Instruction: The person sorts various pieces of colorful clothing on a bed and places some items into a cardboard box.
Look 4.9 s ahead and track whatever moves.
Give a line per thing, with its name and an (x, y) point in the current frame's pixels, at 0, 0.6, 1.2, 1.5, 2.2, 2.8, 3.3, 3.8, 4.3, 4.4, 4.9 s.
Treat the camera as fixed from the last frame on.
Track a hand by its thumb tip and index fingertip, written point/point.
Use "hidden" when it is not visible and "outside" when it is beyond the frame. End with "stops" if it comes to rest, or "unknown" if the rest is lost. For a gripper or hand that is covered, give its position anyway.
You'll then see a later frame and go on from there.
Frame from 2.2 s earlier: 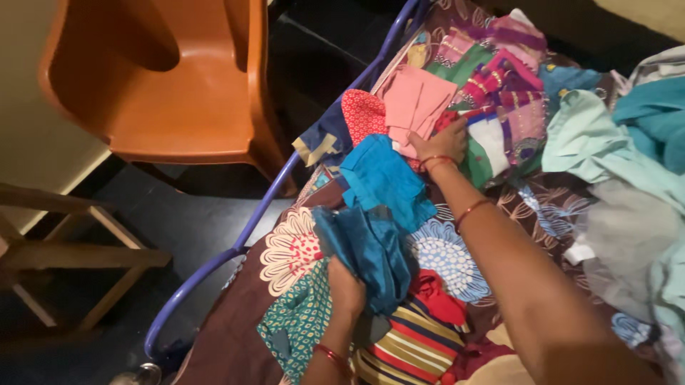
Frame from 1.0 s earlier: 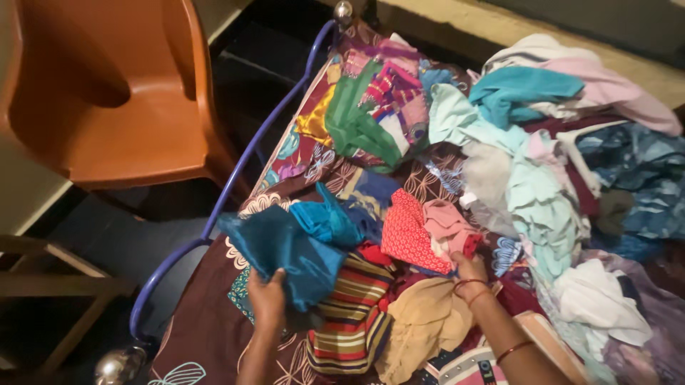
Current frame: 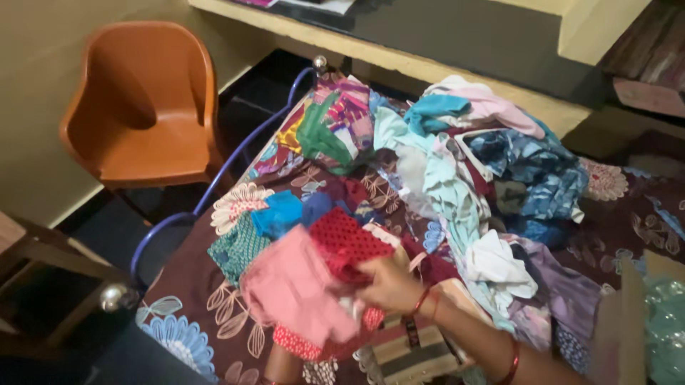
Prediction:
dark teal satin cloth: (282, 260) (315, 320) outside outside outside outside stops
navy scarf with beige border: (318, 209) (338, 262) (338, 262) (338, 262) (338, 262) (338, 262) (338, 262) (343, 244) (415, 227) (424, 244) (424, 243)
pink and red patterned clothes bundle: (310, 289) (400, 316) (391, 323) stops
red cloth with black dots: (348, 244) hidden hidden hidden hidden hidden hidden hidden (413, 300) stops
left hand: (323, 274)/(320, 261) (306, 327)/(302, 313) (447, 384)/(450, 360) outside outside (435, 343)/(431, 334) (319, 303)/(314, 298) (337, 295)/(315, 252) (376, 254)/(385, 240) (371, 246)/(380, 230) (339, 188)/(339, 186)
right hand: (352, 293)/(347, 288) (419, 333)/(426, 317) outside outside outside (654, 359)/(658, 359) (378, 313)/(380, 296) (345, 280)/(350, 275) (474, 200)/(468, 201) (496, 213)/(492, 215) (569, 223)/(567, 224)

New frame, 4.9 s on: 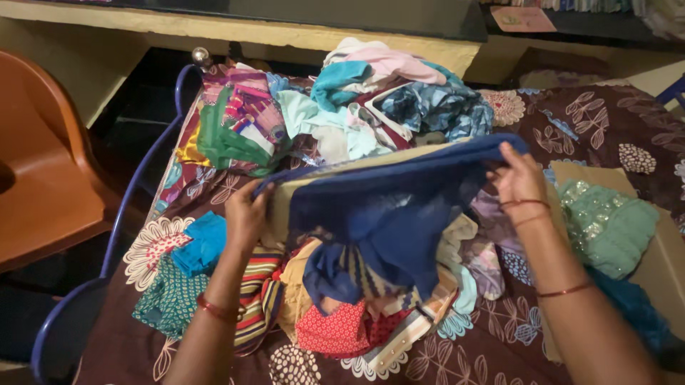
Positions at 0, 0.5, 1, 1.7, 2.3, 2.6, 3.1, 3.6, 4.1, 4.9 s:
navy scarf with beige border: (380, 214) (392, 306) (382, 261) (382, 267) (374, 237) (376, 230) (368, 227) (385, 250) (372, 172) (350, 278)
left hand: (272, 188)/(271, 185) outside/(285, 381) (318, 257)/(295, 246) (341, 294)/(340, 306) (364, 273)/(358, 265) (347, 259)/(341, 252) (279, 184)/(282, 175) (267, 231)/(261, 219) (89, 155)/(86, 141) (256, 243)/(253, 235)
right hand: (501, 148)/(499, 150) (482, 349)/(481, 330) (416, 258)/(433, 245) (425, 290)/(444, 283) (403, 207)/(390, 205) (416, 181)/(406, 175) (458, 196)/(462, 187) (496, 219)/(486, 199) (640, 113)/(635, 87) (451, 218)/(444, 207)

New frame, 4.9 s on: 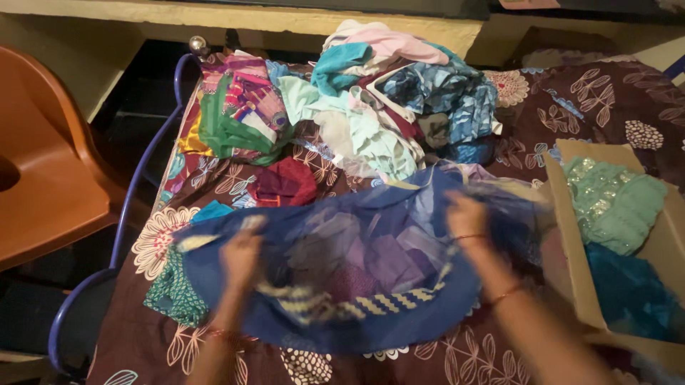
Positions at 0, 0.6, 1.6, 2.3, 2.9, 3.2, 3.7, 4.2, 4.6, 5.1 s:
navy scarf with beige border: (353, 267) (358, 255) (338, 232) (340, 260) (331, 266) (309, 248) (287, 260) (286, 262) (278, 264) (285, 261)
left hand: (259, 235)/(256, 227) (297, 196)/(296, 205) (186, 289)/(190, 284) (279, 224)/(242, 220) (348, 296)/(330, 266) (279, 260)/(277, 253) (239, 298)/(222, 286) (258, 279)/(239, 267) (235, 285)/(237, 289) (249, 280)/(239, 274)
right hand: (453, 204)/(446, 193) (385, 263)/(388, 245) (485, 253)/(481, 268) (438, 218)/(438, 217) (424, 313)/(437, 313) (335, 263)/(339, 266) (343, 264)/(354, 263) (326, 262)/(337, 255) (304, 241)/(311, 241) (322, 246)/(328, 235)

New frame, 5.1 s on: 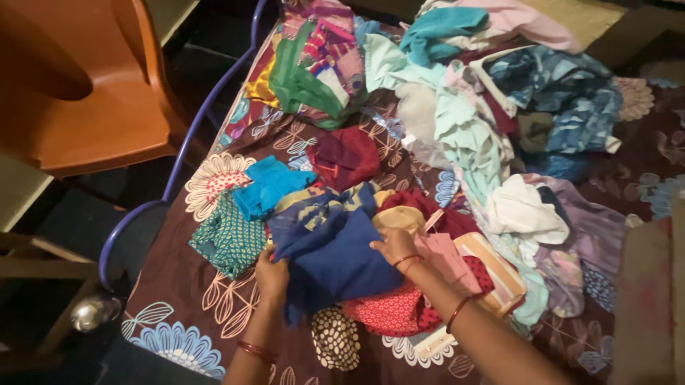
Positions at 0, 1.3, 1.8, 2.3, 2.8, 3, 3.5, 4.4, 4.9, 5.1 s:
navy scarf with beige border: (330, 251) (500, 283) outside outside outside stops
pink and red patterned clothes bundle: (412, 289) (412, 289) (412, 289) (412, 289) (412, 289) (412, 289) (418, 275) (433, 257) (430, 259) (429, 261)
red cloth with black dots: (476, 278) (476, 278) (476, 278) (476, 278) (476, 278) (476, 278) (476, 278) (476, 278) (476, 278) (393, 307)
mustard yellow cloth: (398, 220) (398, 220) (398, 220) (398, 220) (398, 220) (398, 220) (372, 245) (339, 253) (330, 253) (330, 253)
left hand: (288, 259)/(278, 249) (459, 253)/(464, 238) (537, 303)/(532, 296) (510, 306)/(505, 303) (415, 291)/(404, 289) (371, 304)/(360, 290) (370, 271)/(370, 248) (300, 235)/(286, 226) (374, 273)/(372, 246) (369, 313)/(375, 300)
right hand: (370, 244)/(378, 233) (482, 300)/(505, 248) outside outside/(647, 370) (550, 260)/(551, 253) (442, 286)/(439, 274) (380, 320)/(389, 289) (457, 267)/(447, 264) (400, 275)/(417, 250) (397, 279)/(412, 256)

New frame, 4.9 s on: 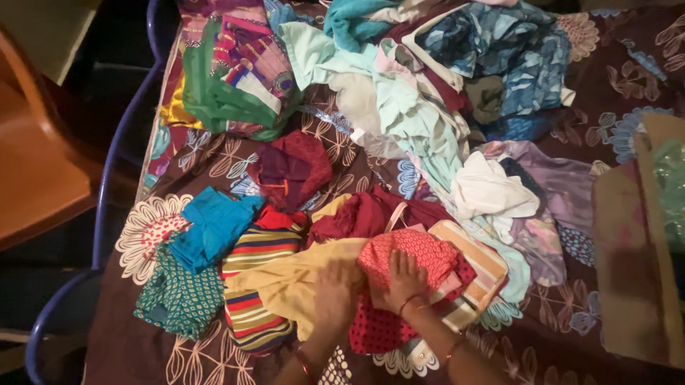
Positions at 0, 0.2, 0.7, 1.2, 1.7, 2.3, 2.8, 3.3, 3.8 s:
pink and red patterned clothes bundle: (412, 265) (411, 263) (483, 236) (538, 271) (513, 260) outside (678, 287) (673, 302) outside
red cloth with black dots: (383, 323) (385, 322) (401, 288) (393, 275) (487, 257) outside hidden hidden hidden
left hand: (357, 292)/(347, 262) (361, 334)/(365, 317) (414, 327)/(396, 279) (383, 280)/(379, 255) (482, 261)/(472, 232) outside (665, 345)/(647, 299) (667, 365)/(655, 336) (497, 246)/(500, 222)
right hand: (384, 281)/(396, 249) (382, 283)/(392, 255) (504, 234)/(505, 247) (558, 274)/(543, 275) (502, 275)/(497, 276) outside (658, 346)/(647, 312) (674, 326)/(672, 311) (587, 210)/(590, 209)

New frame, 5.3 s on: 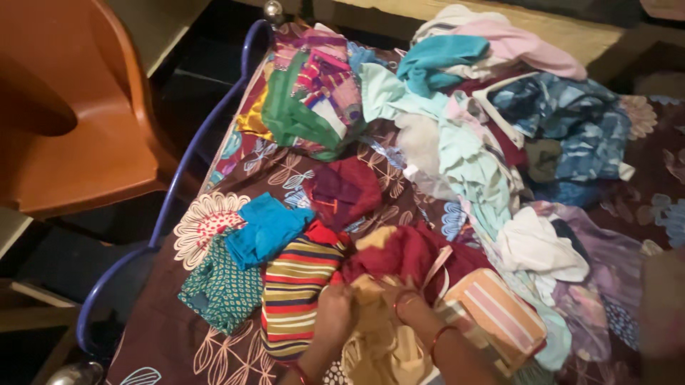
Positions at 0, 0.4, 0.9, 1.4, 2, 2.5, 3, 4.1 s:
mustard yellow cloth: (380, 337) (380, 311) stops
bright turquoise blouse: (268, 228) (268, 228) (268, 228) (275, 219) (311, 229) outside outside outside
maroon and purple blouse: (344, 192) (344, 192) (346, 182) (367, 201) (404, 232) outside outside outside
left hand: (355, 301)/(356, 290) (320, 260)/(291, 237) (322, 265)/(291, 238) (288, 255)/(278, 235) (319, 242)/(309, 220) outside outside (610, 353)/(620, 319)
right hand: (394, 315)/(372, 293) (373, 231)/(371, 218) (346, 223)/(339, 190) (382, 207)/(376, 201) (413, 235)/(407, 228) outside/(680, 366) outside outside

